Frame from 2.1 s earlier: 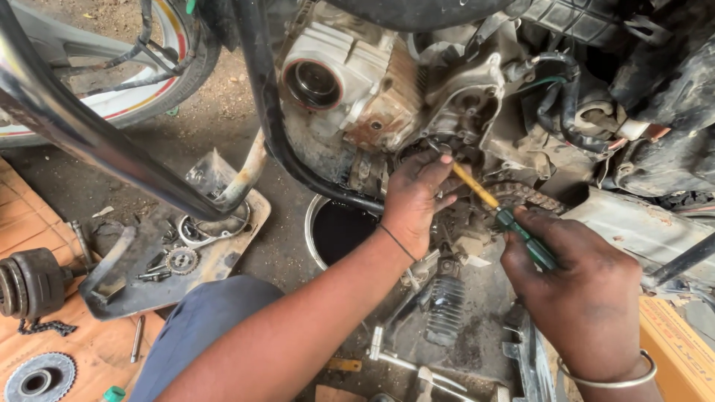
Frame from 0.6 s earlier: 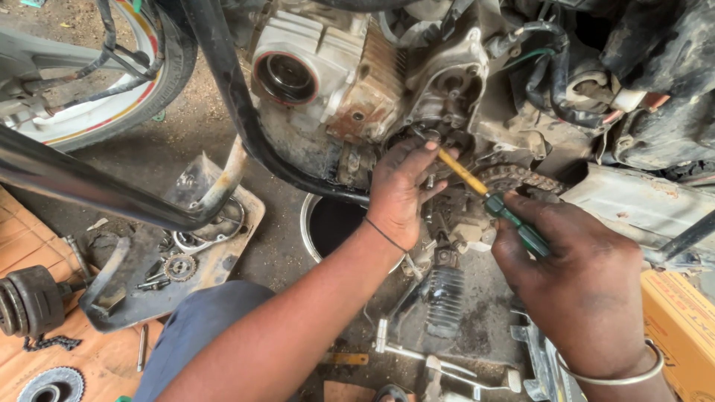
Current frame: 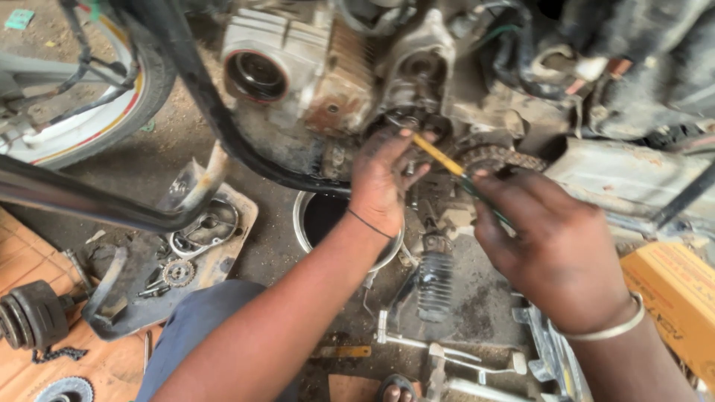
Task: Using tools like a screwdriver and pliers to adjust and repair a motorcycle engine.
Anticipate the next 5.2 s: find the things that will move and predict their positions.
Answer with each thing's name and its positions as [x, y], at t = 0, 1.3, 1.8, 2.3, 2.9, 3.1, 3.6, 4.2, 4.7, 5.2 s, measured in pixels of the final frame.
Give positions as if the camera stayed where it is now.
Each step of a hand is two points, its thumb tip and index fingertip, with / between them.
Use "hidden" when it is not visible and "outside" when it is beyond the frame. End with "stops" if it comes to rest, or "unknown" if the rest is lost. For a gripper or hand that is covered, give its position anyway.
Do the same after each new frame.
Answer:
green-handled screwdriver with yellow shaft: [461, 175] [465, 178] [460, 170] [500, 221] [574, 318] [563, 318] [563, 314] [520, 252] [507, 210] [478, 197]
left hand: [409, 134]/[408, 132] [407, 140]/[409, 139] [405, 137]/[406, 139] [402, 144]/[403, 137] [415, 130]/[413, 126] [413, 129]/[415, 125] [409, 138]/[415, 135] [391, 217]/[391, 238] [426, 213]/[419, 211] [444, 163]/[421, 139]
right hand: [481, 210]/[481, 179] [490, 223]/[488, 185] [480, 209]/[481, 182] [516, 270]/[522, 229] [586, 363]/[604, 319] [574, 362]/[592, 317] [573, 354]/[583, 315] [540, 298]/[548, 256] [518, 246]/[526, 213] [501, 233]/[508, 203]

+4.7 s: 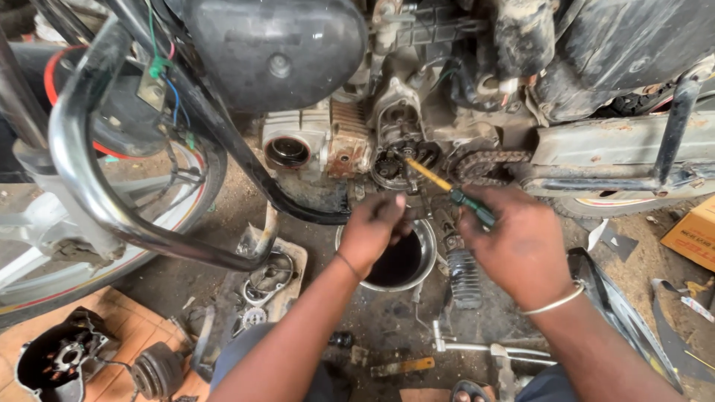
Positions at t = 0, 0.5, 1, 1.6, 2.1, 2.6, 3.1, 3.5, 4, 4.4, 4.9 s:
green-handled screwdriver with yellow shaft: [450, 190] [441, 189] [435, 186] [434, 189] [441, 187] [444, 188] [442, 191] [436, 189] [436, 190] [427, 195] [431, 197]
left hand: [409, 209]/[408, 211] [414, 170]/[399, 158] [410, 168]/[390, 154] [412, 170]/[396, 154] [418, 168]/[400, 154] [418, 167]/[407, 152] [417, 167]/[404, 154] [414, 165]/[403, 151] [415, 166]/[402, 154] [406, 168]/[401, 156] [404, 172]/[398, 162]
right hand: [464, 213]/[464, 189] [455, 208]/[454, 185] [447, 207]/[446, 185] [445, 209]/[446, 190] [454, 207]/[454, 187] [454, 210]/[456, 188] [454, 211]/[455, 188] [448, 213]/[448, 186] [449, 215]/[449, 188] [441, 219]/[441, 193] [446, 220]/[445, 196]

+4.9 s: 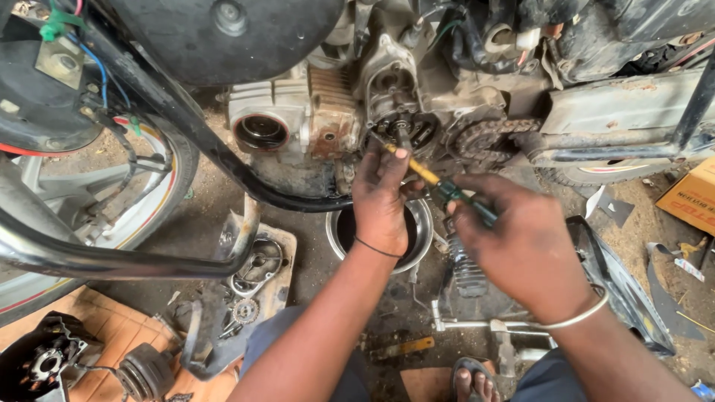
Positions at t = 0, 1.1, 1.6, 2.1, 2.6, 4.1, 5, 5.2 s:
green-handled screwdriver with yellow shaft: [438, 183] [419, 200] [400, 207] [408, 225] [422, 208] [442, 183] [432, 170] [436, 163]
left hand: [403, 153]/[397, 139] [398, 165]/[397, 149] [390, 160]/[396, 157] [404, 188]/[408, 185] [410, 179]/[406, 169] [410, 164]/[414, 161] [398, 152]/[405, 150] [397, 147]/[403, 149]
right hand: [457, 213]/[456, 183] [434, 241]/[435, 204] [406, 263]/[421, 216] [399, 272]/[424, 221] [429, 237]/[432, 204] [463, 209]/[450, 181] [449, 206]/[456, 176] [452, 202]/[455, 165]

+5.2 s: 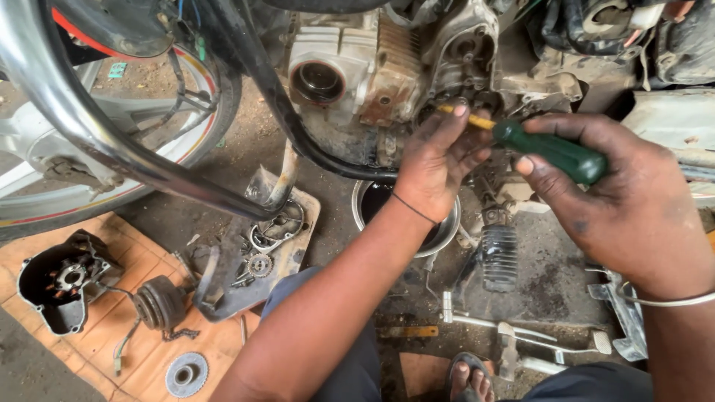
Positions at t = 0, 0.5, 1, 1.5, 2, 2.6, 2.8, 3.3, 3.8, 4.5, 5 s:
green-handled screwdriver with yellow shaft: [505, 132] [498, 141] [499, 155] [484, 151] [536, 152] [559, 172] [552, 174] [569, 172] [492, 143] stops
left hand: [461, 111]/[464, 116] [454, 122]/[460, 126] [471, 120]/[469, 124] [457, 121]/[460, 121] [417, 120]/[420, 132] [406, 106]/[413, 105] [406, 105]/[412, 105] [399, 113]/[405, 123] [427, 108]/[444, 107] [434, 110]/[443, 107] [427, 101]/[429, 112]
right hand: [521, 172]/[532, 134] [511, 180]/[509, 151] [523, 211]/[526, 168] [508, 212]/[503, 167] [560, 207]/[562, 161] [592, 235]/[592, 175] [586, 241]/[582, 181] [600, 226]/[598, 180] [519, 193]/[517, 153] [510, 204]/[508, 157] [522, 201]/[516, 157]

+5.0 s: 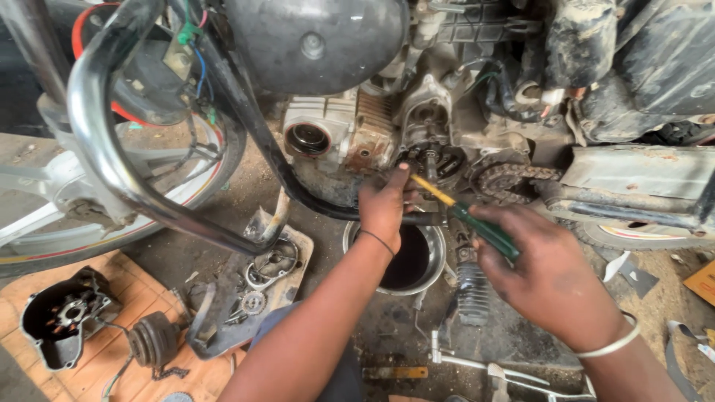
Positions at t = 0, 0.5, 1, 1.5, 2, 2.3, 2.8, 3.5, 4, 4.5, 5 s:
green-handled screwdriver with yellow shaft: [455, 207] [465, 200] [498, 191] [494, 189] [507, 189] [500, 205] [529, 201] [507, 216] [490, 223] [486, 231] [479, 228]
left hand: [408, 166]/[411, 174] [398, 153]/[403, 155] [392, 160]/[394, 163] [403, 148]/[405, 149] [395, 164]/[399, 164] [396, 163]/[403, 170] [474, 208]/[471, 193] [505, 208]/[487, 185] [490, 213]/[474, 197] [483, 219]/[469, 203] [480, 219]/[472, 205]
right hand: [482, 250]/[474, 214] [491, 245]/[488, 204] [527, 236]/[524, 194] [520, 233]/[520, 191] [532, 229]/[532, 192] [524, 234]/[525, 209] [545, 233]/[548, 206] [520, 243]/[525, 222] [509, 249]/[509, 231] [496, 258]/[505, 242] [489, 270]/[493, 242]

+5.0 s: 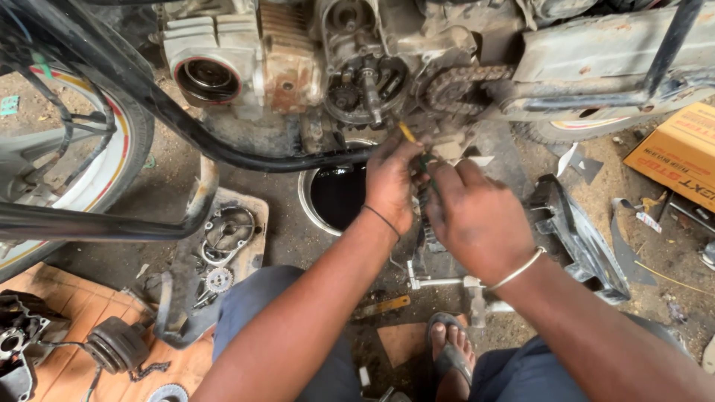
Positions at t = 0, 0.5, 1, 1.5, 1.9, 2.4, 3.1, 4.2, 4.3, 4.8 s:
green-handled screwdriver with yellow shaft: [421, 155] [420, 159] [422, 163] [428, 167] [416, 169] [411, 170] [408, 166] [407, 173] [398, 176] [406, 167]
left hand: [422, 145]/[414, 128] [415, 147]/[411, 134] [417, 154]/[417, 144] [416, 155]/[418, 150] [403, 153]/[402, 146] [398, 154]/[400, 150] [398, 148]/[401, 146] [408, 160]/[412, 159] [398, 160]/[400, 154] [409, 154]/[412, 153]
right hand: [435, 203]/[437, 170] [444, 201]/[432, 175] [444, 204]/[439, 177] [439, 194]/[444, 183] [430, 194]/[429, 183] [424, 197]/[422, 180] [418, 198]/[419, 178] [419, 209]/[414, 176] [413, 210]/[410, 176] [423, 202]/[419, 166]

